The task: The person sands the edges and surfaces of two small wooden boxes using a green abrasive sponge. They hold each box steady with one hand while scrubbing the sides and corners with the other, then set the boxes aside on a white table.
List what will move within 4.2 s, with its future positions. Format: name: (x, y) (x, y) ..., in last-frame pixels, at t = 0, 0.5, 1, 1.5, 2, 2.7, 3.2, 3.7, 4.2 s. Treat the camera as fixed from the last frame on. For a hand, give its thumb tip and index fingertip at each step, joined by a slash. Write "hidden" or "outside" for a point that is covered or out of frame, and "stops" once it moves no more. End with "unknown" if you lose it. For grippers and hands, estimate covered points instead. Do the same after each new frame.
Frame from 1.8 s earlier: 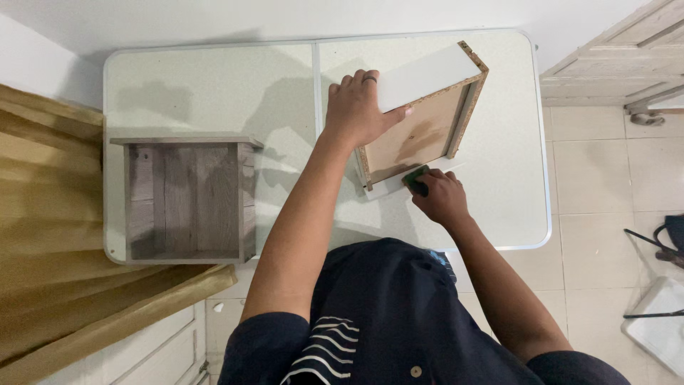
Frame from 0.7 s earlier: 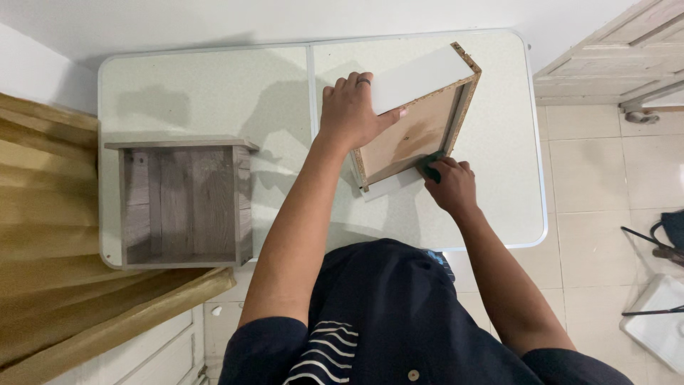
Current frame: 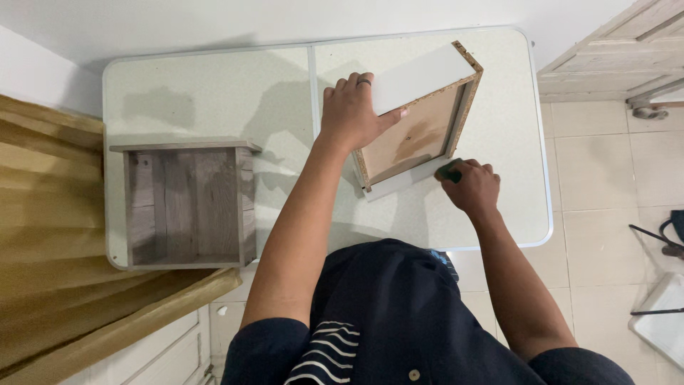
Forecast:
green and orange sponge: (449, 172) (476, 153) (463, 152) (431, 176) (435, 173) (424, 170) (397, 184) (386, 188) (379, 198)
right hand: (442, 181)/(454, 173) (466, 166)/(479, 152) (457, 166)/(464, 153) (432, 191)/(433, 175) (432, 184)/(439, 172) (420, 186)/(426, 167) (396, 200)/(402, 184) (387, 206)/(389, 186) (385, 218)/(382, 199)

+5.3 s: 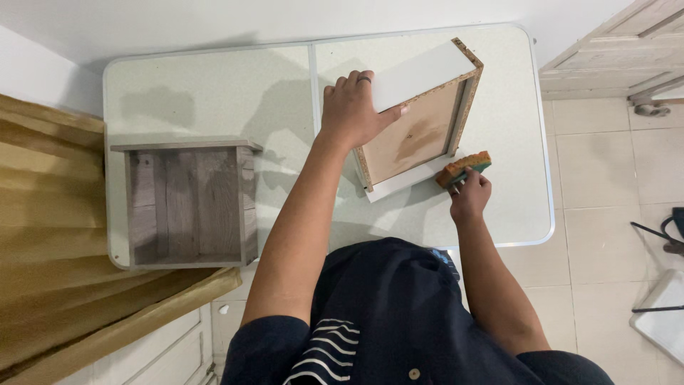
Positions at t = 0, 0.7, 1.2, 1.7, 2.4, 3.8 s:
green and orange sponge: (463, 169) (411, 188) (418, 185) (439, 176) (479, 161) (410, 178)
right hand: (470, 169)/(471, 171) (416, 188)/(418, 188) (424, 184)/(421, 186) (446, 173)/(451, 176) (474, 171)/(489, 170) (410, 199)/(413, 178)

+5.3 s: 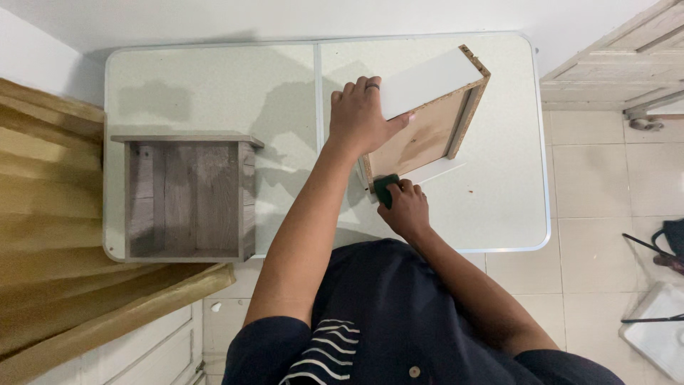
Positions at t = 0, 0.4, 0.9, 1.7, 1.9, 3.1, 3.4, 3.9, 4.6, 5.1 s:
green and orange sponge: (386, 189) (422, 173) (440, 167) (404, 183) (430, 171) (399, 199) (422, 189) (424, 191) (420, 189) (474, 161)
right hand: (383, 206)/(390, 187) (420, 187)/(428, 172) (436, 184)/(445, 170) (405, 201)/(411, 182) (427, 188)/(436, 169) (401, 220)/(408, 196) (421, 209)/(430, 190) (418, 212)/(430, 193) (418, 210)/(431, 192) (469, 169)/(478, 165)

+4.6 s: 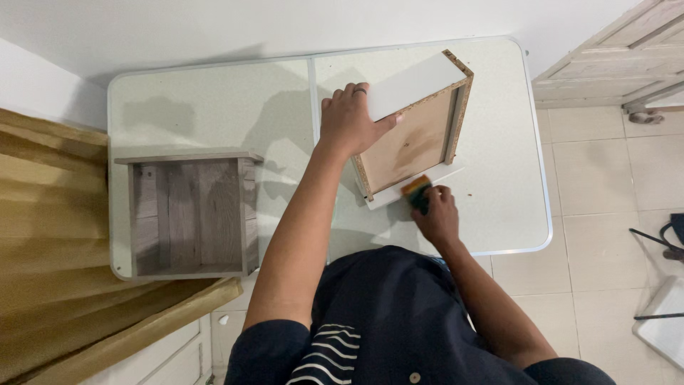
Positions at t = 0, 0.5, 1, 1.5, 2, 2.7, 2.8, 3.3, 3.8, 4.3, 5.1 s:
green and orange sponge: (417, 192) (469, 162) (459, 144) (433, 182) (371, 213) (356, 185) (356, 185) (363, 208) (392, 208) (408, 189) (415, 183)
right hand: (415, 213)/(427, 194) (464, 170)/(473, 166) (454, 160)/(459, 147) (427, 195)/(438, 184) (375, 231)/(377, 212) (348, 210)/(345, 193) (347, 211)/(347, 195) (369, 224)/(368, 220) (397, 220)/(398, 208) (409, 205)/(414, 189) (412, 201)/(420, 184)

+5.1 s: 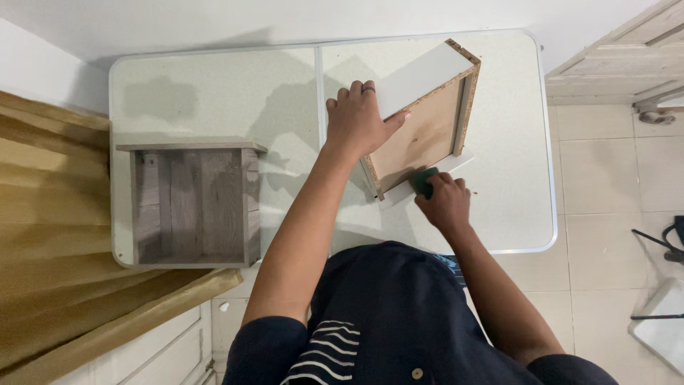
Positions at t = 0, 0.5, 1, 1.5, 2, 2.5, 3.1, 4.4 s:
green and orange sponge: (424, 181) (450, 170) (443, 171) (436, 175) (418, 186) (397, 195) (392, 196) (425, 182)
right hand: (421, 199)/(430, 182) (443, 188)/(457, 169) (438, 188)/(449, 169) (431, 190)/(439, 177) (413, 203)/(421, 188) (395, 214)/(400, 193) (389, 215)/(393, 197) (426, 198)/(430, 186)

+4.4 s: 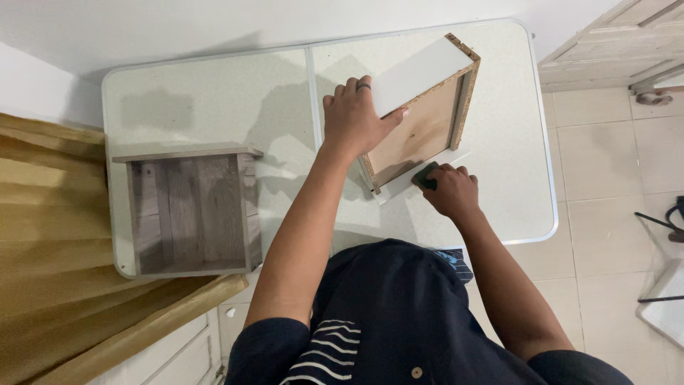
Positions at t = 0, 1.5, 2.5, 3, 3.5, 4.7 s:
green and orange sponge: (426, 176) (479, 146) (435, 161) (413, 174) (393, 183) (434, 161)
right hand: (428, 193)/(431, 180) (469, 160)/(479, 147) (437, 180)/(441, 164) (411, 191)/(417, 182) (394, 201)/(396, 188) (428, 176)/(438, 166)

